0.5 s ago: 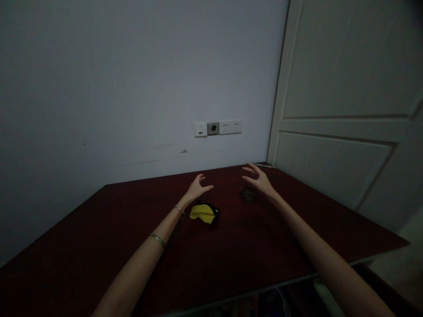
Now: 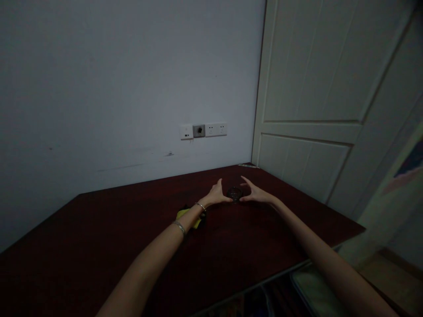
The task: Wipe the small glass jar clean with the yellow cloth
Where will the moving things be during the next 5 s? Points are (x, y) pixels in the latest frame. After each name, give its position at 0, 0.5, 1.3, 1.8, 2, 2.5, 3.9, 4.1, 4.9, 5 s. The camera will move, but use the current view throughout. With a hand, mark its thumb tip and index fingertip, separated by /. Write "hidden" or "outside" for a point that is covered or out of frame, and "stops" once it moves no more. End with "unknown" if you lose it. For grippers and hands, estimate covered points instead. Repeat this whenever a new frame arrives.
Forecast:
small glass jar: (235, 195) (234, 193) (234, 193) (203, 186) (175, 193) (124, 224) (133, 218) stops
left hand: (233, 202)/(221, 179) (235, 202)/(223, 179) (235, 203)/(223, 179) (201, 197)/(192, 172) (172, 205)/(167, 177) (116, 239)/(120, 203) (127, 233)/(130, 204) (126, 235)/(135, 206) (188, 213)/(191, 207) (189, 213)/(191, 209)

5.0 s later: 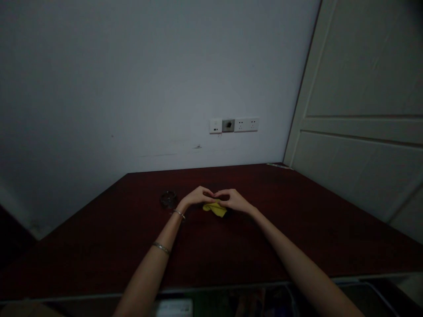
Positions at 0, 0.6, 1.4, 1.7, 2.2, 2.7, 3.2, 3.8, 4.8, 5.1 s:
yellow cloth with black trim: (216, 208) (213, 204) (221, 195) (227, 201) (188, 203) (165, 218) (156, 218) stops
left hand: (215, 201)/(216, 198) (208, 190)/(207, 191) (220, 191)/(220, 189) (223, 203)/(226, 189) (177, 202)/(184, 198) (148, 229)/(151, 230) (139, 210)/(140, 212) (147, 211)/(148, 205) (217, 197)/(209, 190) (216, 197)/(209, 190)
right hand: (220, 202)/(214, 197) (219, 200)/(212, 196) (232, 180)/(229, 177) (231, 180)/(229, 178) (210, 193)/(207, 192) (184, 199)/(182, 197) (180, 213)/(181, 212) (179, 215)/(180, 206) (226, 196)/(227, 189) (226, 196)/(227, 190)

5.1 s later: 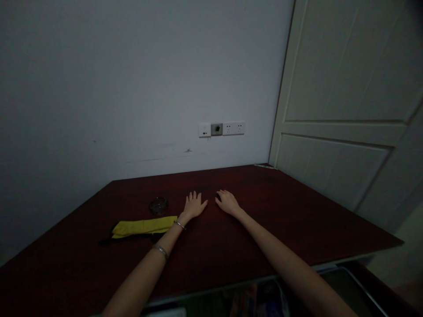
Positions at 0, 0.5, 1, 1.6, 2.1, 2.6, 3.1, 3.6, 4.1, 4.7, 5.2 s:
small glass jar: (158, 206) (158, 206) (158, 206) (158, 206) (158, 206) (158, 206) (158, 206) (158, 206) (156, 202) (155, 202) (162, 197)
yellow cloth with black trim: (143, 228) (143, 228) (143, 228) (143, 228) (147, 229) (153, 222) (160, 211) (157, 210) (157, 210) (156, 210) (162, 205)
right hand: (216, 198)/(217, 192) (217, 199)/(217, 194) (217, 199)/(217, 195) (193, 209)/(190, 198) (169, 220)/(171, 218) (180, 217)/(178, 213) (182, 201)/(180, 201) (175, 199)/(172, 196) (170, 194)/(165, 196) (166, 192)/(160, 197) (173, 187)/(167, 191)

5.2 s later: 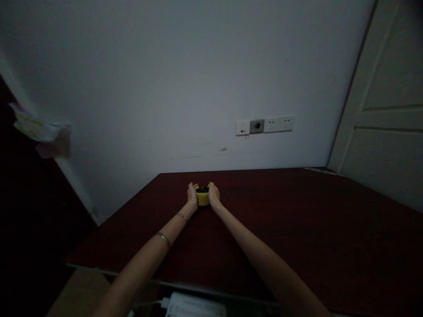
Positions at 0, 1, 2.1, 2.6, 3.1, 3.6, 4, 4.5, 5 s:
small glass jar: (202, 191) (255, 192) (256, 196) stops
yellow cloth with black trim: (203, 199) (248, 202) (249, 206) (249, 206) (247, 206) (247, 206) (253, 207) (253, 203) (249, 206)
left hand: (192, 184)/(199, 184) (236, 182)/(242, 188) (237, 188)/(243, 192) (235, 189)/(241, 193) (230, 191)/(233, 186) (228, 191)/(232, 188) (239, 204)/(243, 197) (247, 207)/(242, 191) (243, 209)/(241, 190)
right hand: (212, 183)/(205, 186) (258, 183)/(249, 186) (258, 187)/(249, 191) (256, 187)/(252, 185) (260, 203)/(255, 199) (257, 205)/(254, 204) (258, 203)/(257, 202) (255, 198)/(255, 198) (249, 201)/(251, 197)

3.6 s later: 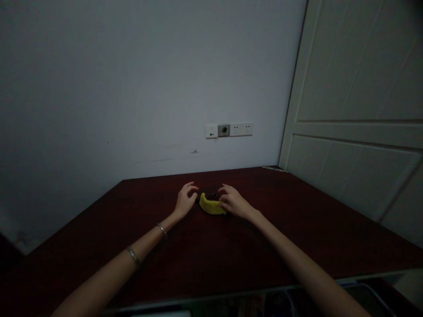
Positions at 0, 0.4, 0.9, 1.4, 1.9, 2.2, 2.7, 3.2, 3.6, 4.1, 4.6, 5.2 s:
yellow cloth with black trim: (212, 207) (214, 208) (214, 204) (211, 207) (212, 207) (216, 205) (233, 189) (216, 194) (214, 196) (214, 195) (215, 195) (220, 200)
left hand: (194, 194)/(198, 190) (202, 206)/(206, 198) (209, 208)/(206, 193) (207, 210)/(207, 192) (203, 203)/(213, 186) (210, 200)/(221, 185) (207, 194)/(203, 184) (219, 206)/(210, 187) (220, 209)/(212, 190) (220, 209)/(211, 191) (220, 209)/(213, 193) (220, 209)/(214, 195)
right hand: (221, 205)/(219, 204) (220, 203)/(219, 203) (217, 199)/(217, 199) (211, 202)/(213, 198) (219, 204)/(220, 192) (216, 205)/(212, 197) (233, 187)/(230, 187) (222, 197)/(213, 191) (221, 201)/(212, 200) (222, 202)/(213, 204) (221, 201)/(216, 205) (215, 203)/(215, 200)

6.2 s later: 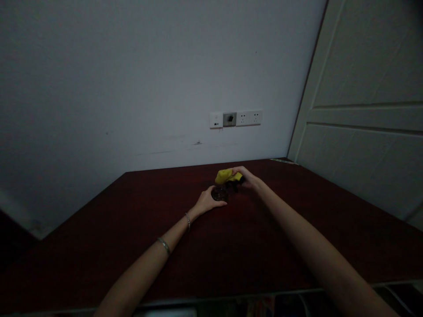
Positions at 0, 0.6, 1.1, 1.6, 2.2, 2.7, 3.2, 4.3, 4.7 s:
yellow cloth with black trim: (229, 177) (235, 173) (220, 178) (205, 172) (211, 186) (220, 192) (214, 184) (211, 195) (219, 185)
left hand: (227, 204)/(218, 187) (227, 206)/(213, 180) (217, 177)/(217, 172) (205, 171)/(203, 163) (214, 194)/(224, 191) (214, 194)/(224, 193) (213, 195)/(222, 195) (215, 191)/(219, 185) (217, 180)/(224, 178)
right hand: (231, 175)/(225, 177) (238, 172)/(233, 165) (222, 177)/(219, 172) (225, 199)/(224, 177) (222, 207)/(219, 185) (221, 206)/(218, 188) stops

